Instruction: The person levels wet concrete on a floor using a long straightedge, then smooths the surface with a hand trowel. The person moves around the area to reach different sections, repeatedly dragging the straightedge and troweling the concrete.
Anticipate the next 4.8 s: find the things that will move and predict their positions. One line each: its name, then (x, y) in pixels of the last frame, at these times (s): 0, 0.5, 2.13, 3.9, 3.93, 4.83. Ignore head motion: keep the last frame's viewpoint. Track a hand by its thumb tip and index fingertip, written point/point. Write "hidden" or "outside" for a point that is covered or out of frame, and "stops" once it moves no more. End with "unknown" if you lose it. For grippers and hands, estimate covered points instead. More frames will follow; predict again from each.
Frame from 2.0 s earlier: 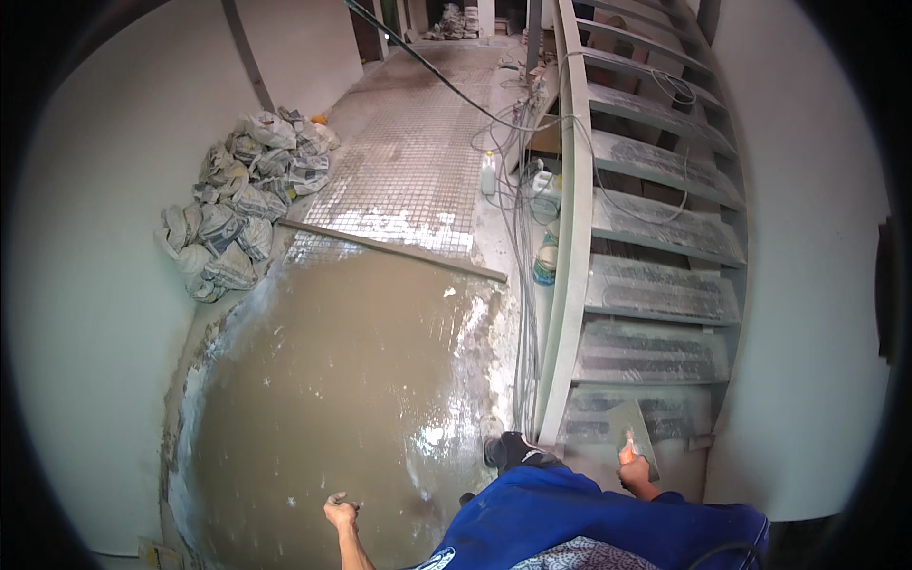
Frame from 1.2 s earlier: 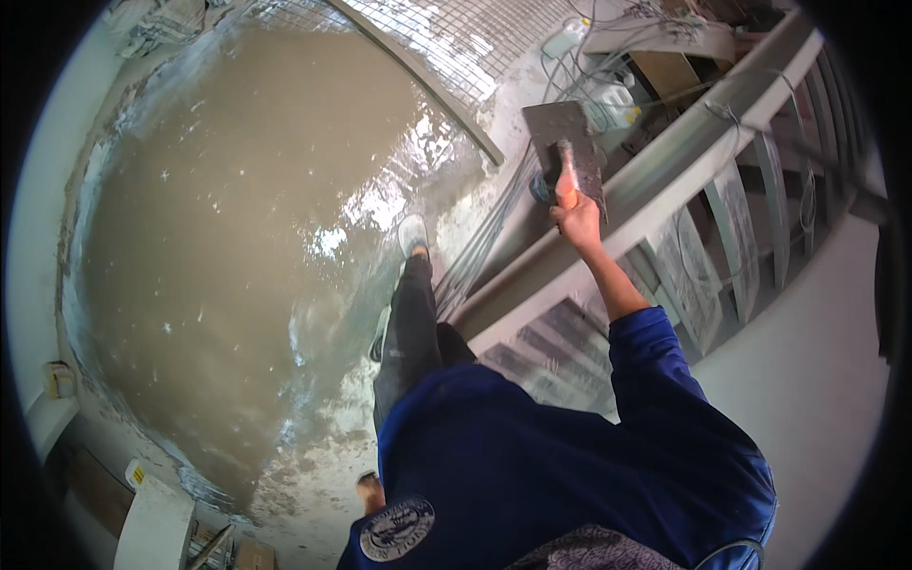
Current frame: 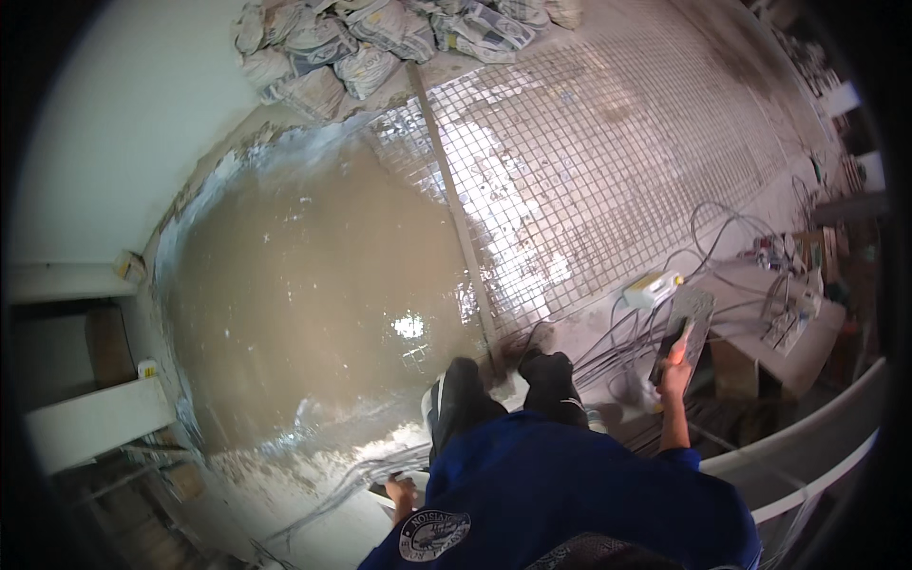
steel hand trowel with orange handle: (683, 339) (720, 196) outside (269, 20) (263, 25) (176, 74)
left hand: (406, 476)/(405, 470) (471, 386)/(474, 382) (541, 121)/(542, 128) (300, 161)/(298, 172) (300, 163)/(298, 173) (268, 134)/(270, 139)
right hand: (665, 364)/(666, 364) (718, 235)/(720, 234) outside (282, 19)/(281, 20) (277, 23)/(276, 24) (187, 74)/(187, 73)

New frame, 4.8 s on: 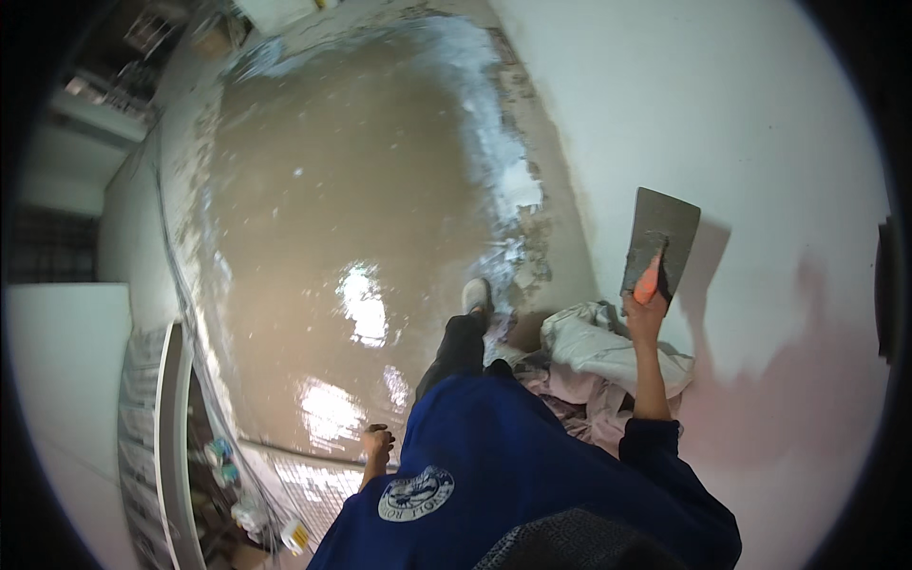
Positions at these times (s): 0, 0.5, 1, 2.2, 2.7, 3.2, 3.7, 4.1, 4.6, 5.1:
steel hand trowel with orange handle: (657, 255) (627, 221) (577, 214) (502, 197) (559, 187) (514, 192) (518, 195) (480, 222) (462, 224) (496, 156)
left hand: (385, 434)/(386, 426) (410, 298)/(410, 290) (526, 271)/(527, 269) (550, 255)/(552, 249) (549, 254)/(551, 249) (548, 252)/(550, 246) (548, 264)/(553, 263) (556, 269)/(561, 269) (563, 267)/(561, 265) (523, 245)/(527, 245)
right hand: (628, 295)/(634, 290) (617, 251)/(619, 248) (572, 231)/(576, 230) (508, 212)/(511, 211) (555, 200)/(555, 199) (514, 209)/(516, 209) (519, 212)/(520, 210) (489, 237)/(489, 233) (471, 236)/(471, 233) (502, 171)/(503, 168)

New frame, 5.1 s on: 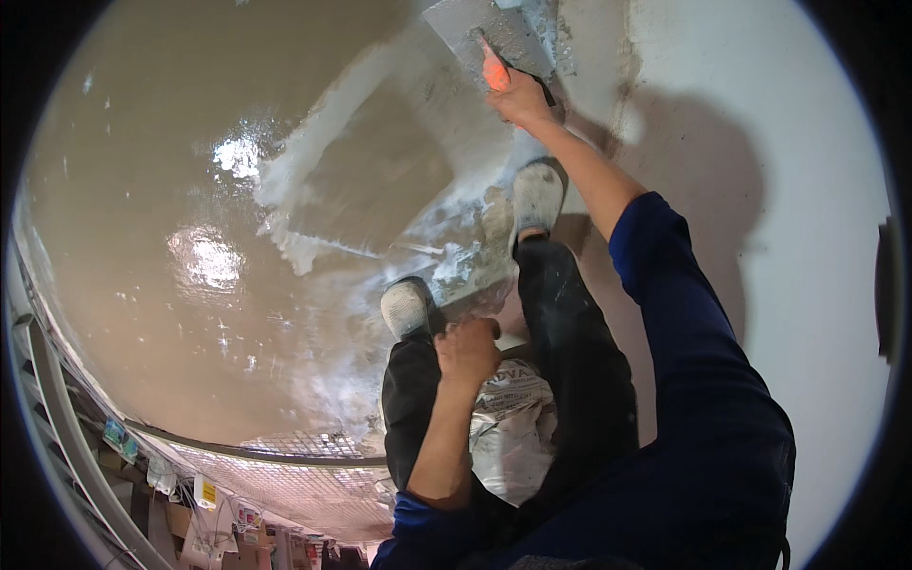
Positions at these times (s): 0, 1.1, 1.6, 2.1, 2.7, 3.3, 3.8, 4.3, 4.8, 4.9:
steel hand trowel with orange handle: (489, 57) (443, 15) outside (413, 150) (426, 234) (460, 22) outside outside outside outside
left hand: (487, 343)/(494, 334) (255, 270)/(258, 252) (282, 360)/(277, 341) (290, 405)/(280, 386) (317, 419)/(304, 399) (320, 421)/(310, 403) (311, 400)/(302, 382) (300, 397)/(289, 380) (304, 407)/(294, 394) (306, 408)/(295, 392)
right hand: (489, 98)/(492, 88) (469, 36)/(470, 32) (463, 2)/outside (448, 173)/(431, 156) (457, 222)/(432, 221) (470, 43)/(469, 26) outside outside outside outside

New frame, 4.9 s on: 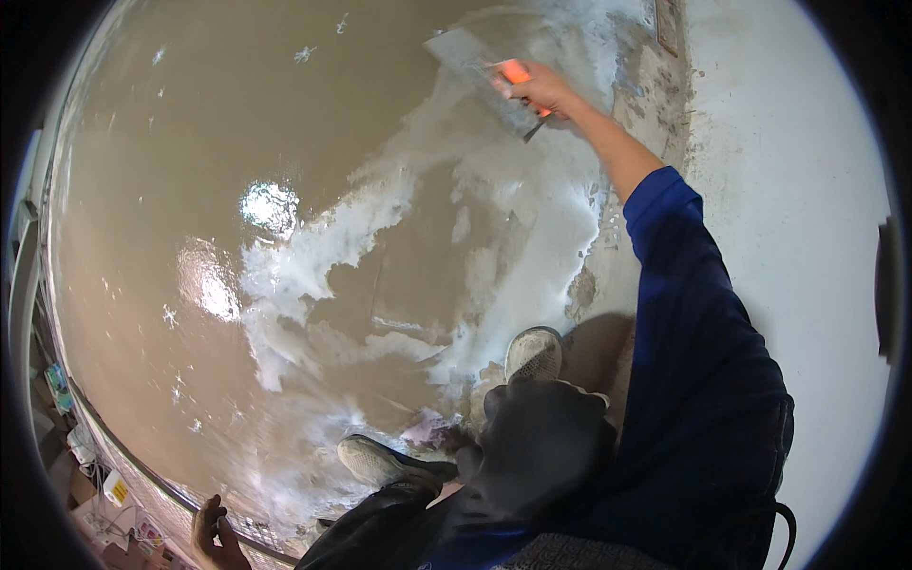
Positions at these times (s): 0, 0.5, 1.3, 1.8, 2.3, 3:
steel hand trowel with orange handle: (496, 78) (307, 351) (503, 235) (647, 155) (556, 209) (610, 242)
left hand: (220, 519)/(214, 499) (228, 535)/(221, 514) (221, 520)/(217, 498) (220, 509)/(212, 488) (216, 498)/(207, 474) (227, 458)/(229, 430)
right hand: (502, 89)/(500, 77) (327, 350)/(316, 324) (525, 250)/(530, 230) (646, 179)/(652, 163) (565, 250)/(574, 231) (590, 278)/(599, 266)

